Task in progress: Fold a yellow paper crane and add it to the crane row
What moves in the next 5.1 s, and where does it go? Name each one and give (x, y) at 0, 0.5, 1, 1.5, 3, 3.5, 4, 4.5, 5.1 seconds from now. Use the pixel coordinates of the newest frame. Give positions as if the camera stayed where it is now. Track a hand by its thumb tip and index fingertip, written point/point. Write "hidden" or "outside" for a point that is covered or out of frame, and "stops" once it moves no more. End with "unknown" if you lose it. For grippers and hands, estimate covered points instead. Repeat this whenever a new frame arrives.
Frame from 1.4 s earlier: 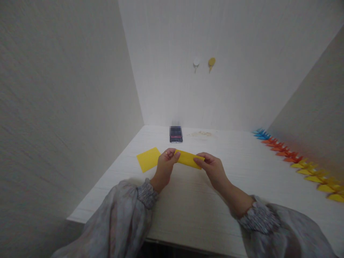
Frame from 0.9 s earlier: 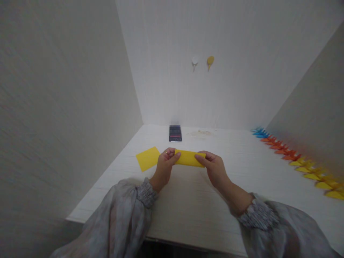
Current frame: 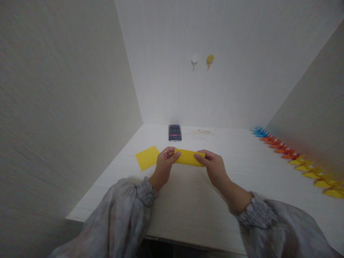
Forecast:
folded yellow paper: (189, 158) (189, 158) (189, 158) (189, 157) (188, 162) (188, 164) (189, 173) stops
left hand: (180, 153)/(178, 151) (181, 152)/(178, 151) (180, 153)/(178, 151) (180, 153)/(177, 151) (185, 158)/(183, 155) (185, 164)/(185, 167) (182, 178)/(184, 179) (182, 183)/(184, 185) (185, 181)/(186, 184)
right hand: (195, 155)/(195, 156) (196, 155)/(195, 155) (196, 155)/(195, 155) (197, 155)/(195, 155) (194, 158)/(192, 159) (194, 164)/(191, 166) (196, 176)/(193, 180) (199, 182)/(196, 186) unknown

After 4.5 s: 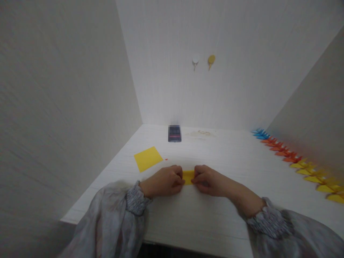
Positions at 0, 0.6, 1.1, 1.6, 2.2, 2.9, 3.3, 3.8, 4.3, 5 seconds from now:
left hand: (181, 187)/(183, 189) (183, 185)/(185, 188) (183, 193)/(185, 185) (185, 197)/(186, 183) (184, 198)/(184, 185) (185, 198)/(186, 185) (184, 179)/(184, 177) (185, 174)/(181, 169) (187, 172)/(185, 171) (186, 168)/(183, 169)

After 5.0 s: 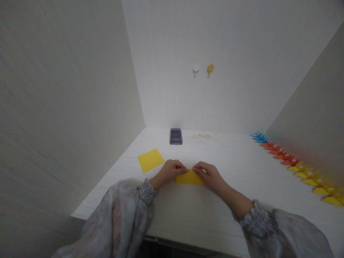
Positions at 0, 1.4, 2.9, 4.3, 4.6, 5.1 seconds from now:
folded yellow paper: (190, 177) (193, 165) (197, 170) (193, 165) stops
left hand: (187, 169)/(185, 170) (188, 163)/(188, 162) (193, 171)/(192, 165) (190, 165)/(187, 158) stops
right hand: (195, 168)/(194, 172) (196, 166)/(192, 160) (198, 164)/(195, 166) stops

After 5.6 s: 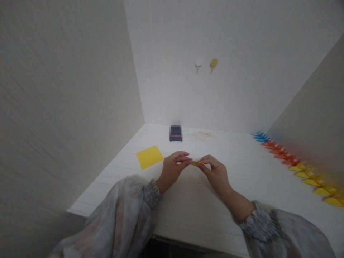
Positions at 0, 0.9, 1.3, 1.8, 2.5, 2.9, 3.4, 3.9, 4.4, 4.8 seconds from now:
folded yellow paper: (196, 163) (195, 164) (195, 165) (195, 165) (194, 160) (194, 161) (194, 163) (194, 167) (197, 169) (198, 170)
left hand: (192, 161)/(189, 155) (192, 160)/(192, 157) (192, 161)/(191, 159) (192, 161)/(191, 158) (191, 162)/(190, 162) (193, 167)/(196, 167) (195, 172)/(197, 173) (190, 162)/(184, 159) (192, 164)/(185, 161) (193, 165)/(187, 162)
right hand: (198, 164)/(200, 166) (201, 162)/(198, 163) (200, 163)/(198, 164) (200, 163)/(198, 164) (201, 160)/(198, 156) (200, 162)/(196, 159) (201, 162)/(197, 161) (200, 163)/(196, 160) (201, 163)/(196, 164) (202, 161)/(199, 166)

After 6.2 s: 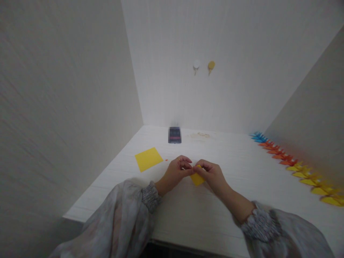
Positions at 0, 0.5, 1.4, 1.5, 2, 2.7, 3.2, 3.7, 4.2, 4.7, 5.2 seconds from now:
folded yellow paper: (198, 176) (196, 170) (193, 173) (193, 173) (191, 175) (189, 175) (190, 176) (191, 175) (194, 171) (197, 170) (194, 175)
left hand: (196, 170)/(191, 163) (193, 167)/(190, 161) (194, 166)/(189, 167) (194, 166)/(191, 168) (191, 164)/(189, 166) (190, 165)/(188, 167) (194, 168)/(192, 169) (193, 165)/(193, 170) (189, 161)/(191, 166) (192, 163)/(194, 165) (191, 166)/(193, 165)
right hand: (195, 167)/(196, 171) (197, 165)/(196, 169) (196, 166)/(195, 173) (196, 166)/(195, 173) (195, 167)/(196, 174) (194, 167)/(195, 174) (195, 169)/(197, 176) (196, 166)/(195, 173) (200, 164)/(201, 171) (201, 163)/(202, 170) (198, 165)/(197, 171)

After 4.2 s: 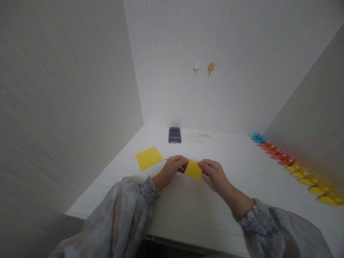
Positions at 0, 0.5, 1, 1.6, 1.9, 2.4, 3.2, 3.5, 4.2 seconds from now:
right hand: (198, 162)/(200, 170) (199, 162)/(200, 168) (196, 164)/(195, 170) (195, 165)/(192, 166) (196, 165)/(193, 166) (194, 169)/(192, 165) (198, 170)/(192, 168) (197, 170)/(193, 170) (193, 168)/(192, 168)

